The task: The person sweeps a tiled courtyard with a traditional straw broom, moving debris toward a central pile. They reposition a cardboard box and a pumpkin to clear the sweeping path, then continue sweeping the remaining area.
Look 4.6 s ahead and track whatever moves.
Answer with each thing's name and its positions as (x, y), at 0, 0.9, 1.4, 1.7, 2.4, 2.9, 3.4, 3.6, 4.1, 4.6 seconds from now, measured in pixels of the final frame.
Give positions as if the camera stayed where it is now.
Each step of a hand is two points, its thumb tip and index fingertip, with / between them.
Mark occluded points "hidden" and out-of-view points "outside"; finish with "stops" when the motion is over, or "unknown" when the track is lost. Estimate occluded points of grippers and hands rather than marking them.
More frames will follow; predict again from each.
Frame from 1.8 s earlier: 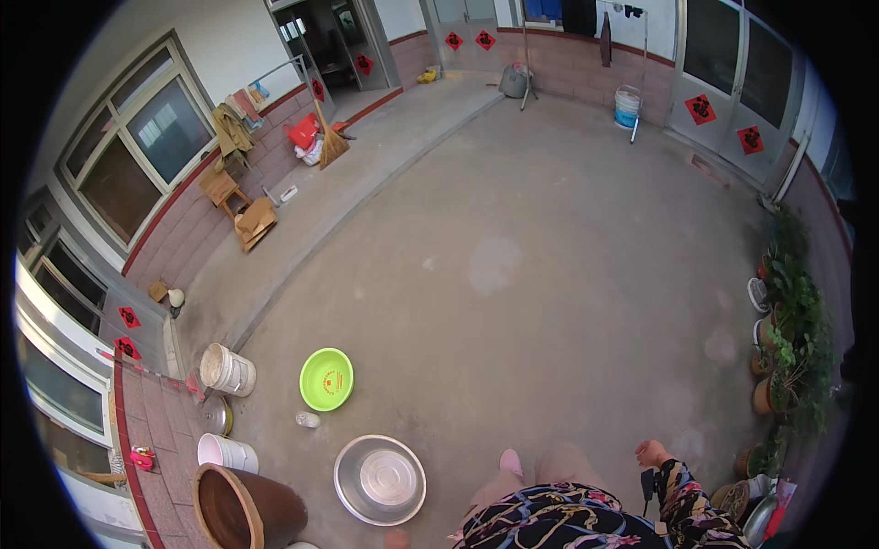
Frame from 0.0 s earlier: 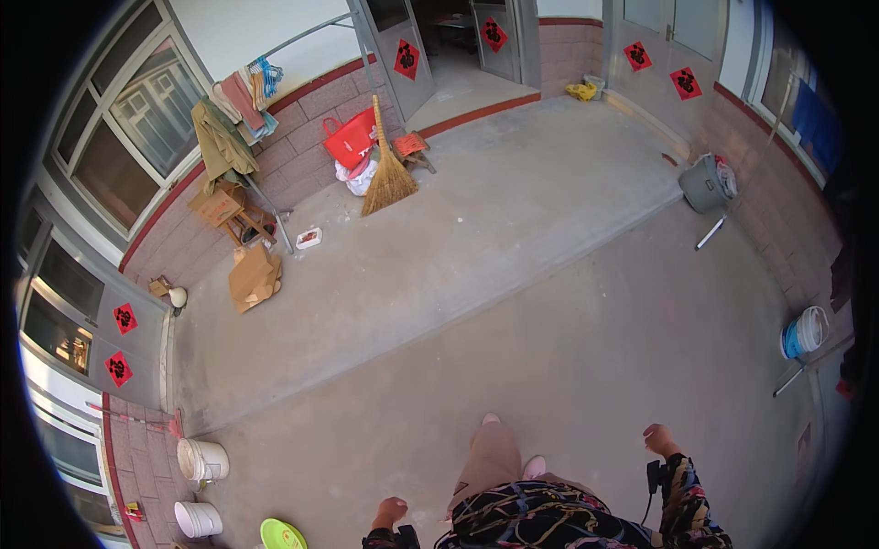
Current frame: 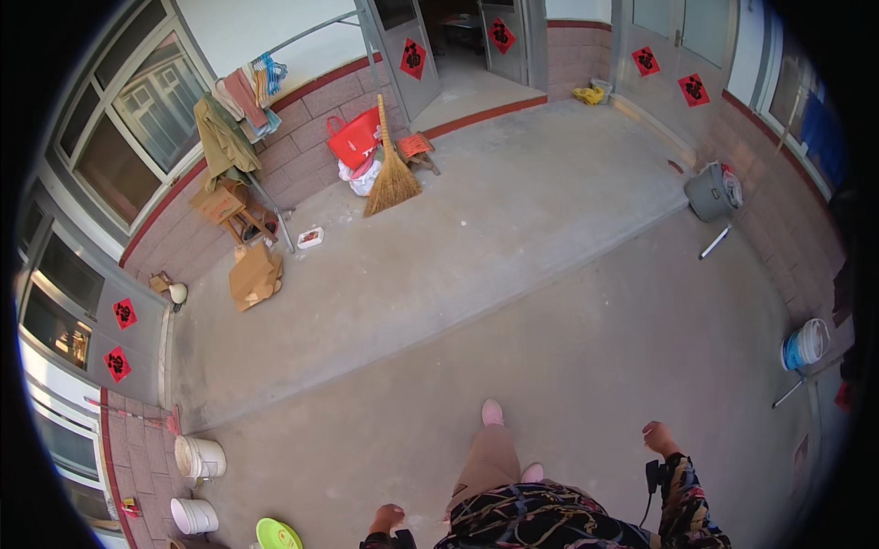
yellow plastic ring: hidden hidden hidden (354, 232) (354, 232) (354, 232) (356, 234) (345, 224) (329, 206) (358, 255)
left hand: (401, 515)/(402, 516) (407, 325)/(407, 328) (385, 281)/(386, 284) (364, 247)/(366, 249) (372, 237)/(371, 235) (378, 240)/(376, 241) (367, 230)/(361, 229) (351, 222)/(348, 224) (326, 211)/(323, 215) (368, 257)/(365, 266)
right hand: (647, 443)/(644, 439) (563, 202)/(561, 203) (473, 155)/(472, 158) (445, 147)/(445, 150) (447, 150)/(447, 154) (451, 156)/(452, 159) (443, 153)/(444, 156) (435, 146)/(436, 149) (395, 145)/(396, 148) (352, 185)/(353, 189)

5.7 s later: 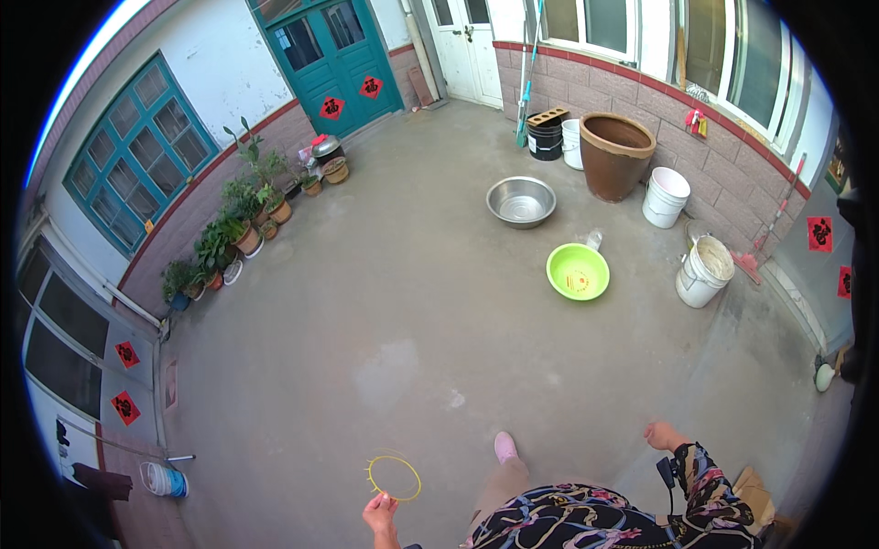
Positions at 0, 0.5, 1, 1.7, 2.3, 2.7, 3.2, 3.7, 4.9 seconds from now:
yellow plastic ring: (394, 478) (376, 335) (369, 256) (379, 133) (347, 133) (333, 135) (325, 145) (327, 154) hidden
left hand: (385, 493)/(385, 491) (372, 343)/(370, 345) (365, 258)/(365, 260) (372, 133)/(374, 133) (342, 132)/(343, 132) (330, 134)/(330, 135) (322, 145)/(323, 145) (329, 156)/(328, 160) (406, 157)/(409, 161)
right hand: (650, 438)/(644, 437) (593, 311)/(589, 312) (510, 190)/(509, 193) (508, 144)/(508, 145) (450, 121)/(450, 123) (429, 112)/(429, 113) (412, 102)/(412, 104) (397, 98)/(400, 99) (339, 148)/(338, 149)

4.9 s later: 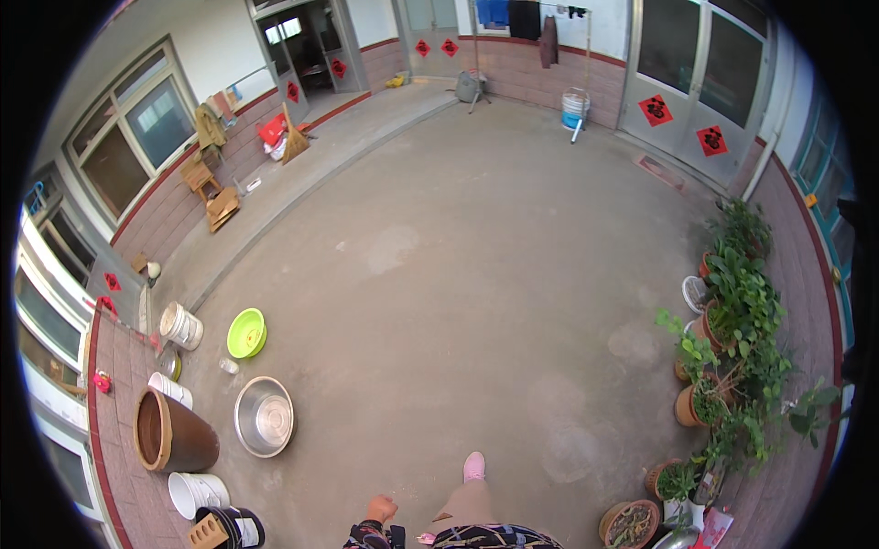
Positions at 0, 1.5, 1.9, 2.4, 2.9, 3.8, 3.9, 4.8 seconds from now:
left hand: (393, 503)/(394, 500) (352, 222)/(353, 226) (351, 200)/(352, 202) (329, 177)/(331, 180) (319, 145)/(319, 147) (293, 112)/(289, 113) (289, 113)/(285, 114) (285, 119)/(282, 122)
right hand: (607, 548)/(612, 548) (494, 198)/(495, 200) (460, 154)/(460, 155) (409, 125)/(409, 127) (392, 113)/(392, 114) (365, 98)/(365, 99) (359, 97)/(359, 98) (350, 93)/(349, 95)

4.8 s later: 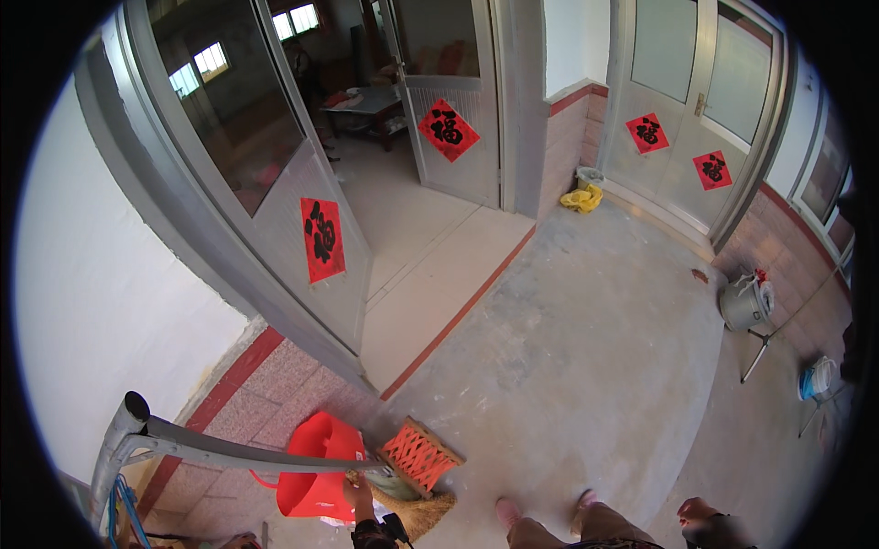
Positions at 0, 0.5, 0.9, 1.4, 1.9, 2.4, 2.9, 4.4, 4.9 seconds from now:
straw broom: (405, 512) (419, 522) (451, 524) (531, 461) (562, 394) (564, 442) (470, 545) outside (320, 541)
left hand: (363, 473)/(352, 477) (398, 513)/(384, 511) (461, 544)/(447, 543) (529, 476)/(514, 475) (619, 403)/(610, 388) (638, 452)/(623, 443) outside outside outside
right hand: (681, 516)/(678, 518) (673, 479)/(671, 480) (700, 417)/(700, 419) (667, 372)/(665, 373) (614, 379)/(618, 393) (606, 449)/(611, 449) outside outside outside

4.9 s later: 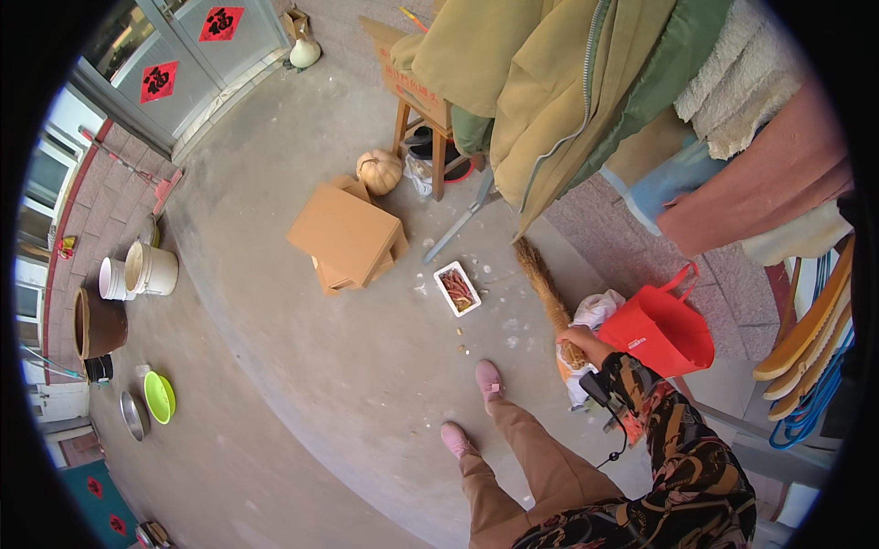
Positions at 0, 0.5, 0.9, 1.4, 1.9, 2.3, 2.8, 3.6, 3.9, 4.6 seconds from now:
straw broom: (552, 302) (546, 249) (556, 269) (542, 264) (535, 281) (541, 291) (536, 289) (507, 344) (535, 287) (502, 312)
white tray of sweet potatoes: (457, 288) (457, 288) (457, 288) (457, 288) (457, 288) (457, 288) (457, 294) (380, 444) (376, 452) (370, 439)
left hand: outside outside outside (411, 524)/(412, 517) (427, 370)/(423, 368) (453, 313)/(447, 316) (454, 310)/(449, 313) (382, 464)/(378, 471) (380, 475)/(374, 479) (375, 463)/(368, 467)
right hand: (557, 339)/(560, 335) (547, 273)/(551, 274) (601, 319)/(596, 301) (590, 307)/(585, 299) (587, 355)/(587, 340) (574, 385)/(576, 386) (563, 373)/(564, 379) (554, 433)/(561, 427) (537, 364)/(542, 364) (508, 385)/(511, 387)

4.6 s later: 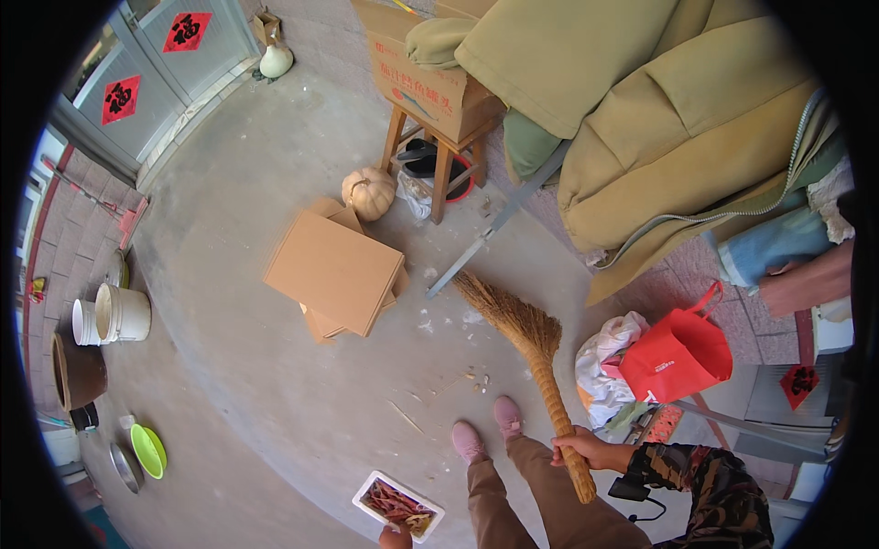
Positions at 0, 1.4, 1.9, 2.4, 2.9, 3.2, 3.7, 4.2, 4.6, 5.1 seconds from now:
straw broom: (538, 360) (480, 372) (447, 268) (483, 216) (452, 246) (468, 235) (464, 228) (456, 255) (439, 262) (435, 261)
white tray of sweet potatoes: (398, 506) (249, 420) (187, 374) (203, 366) stops
left hand: (404, 525)/(396, 529) (250, 442)/(241, 444) (184, 396)/(175, 400) (191, 399)/(177, 395) (189, 395)/(177, 395) (191, 394)/(179, 392) (194, 394)/(183, 392) (194, 393)/(182, 389) (195, 389)/(182, 384) (194, 384)/(184, 380)
right hand: (554, 440)/(556, 441) (485, 547)/(509, 528) (391, 447)/(419, 431) (414, 342)/(437, 332) (388, 366)/(411, 354) (408, 334)/(428, 325) (397, 340)/(421, 331) (381, 397)/(408, 386) (380, 380)/(404, 372) (377, 383)/(400, 375)

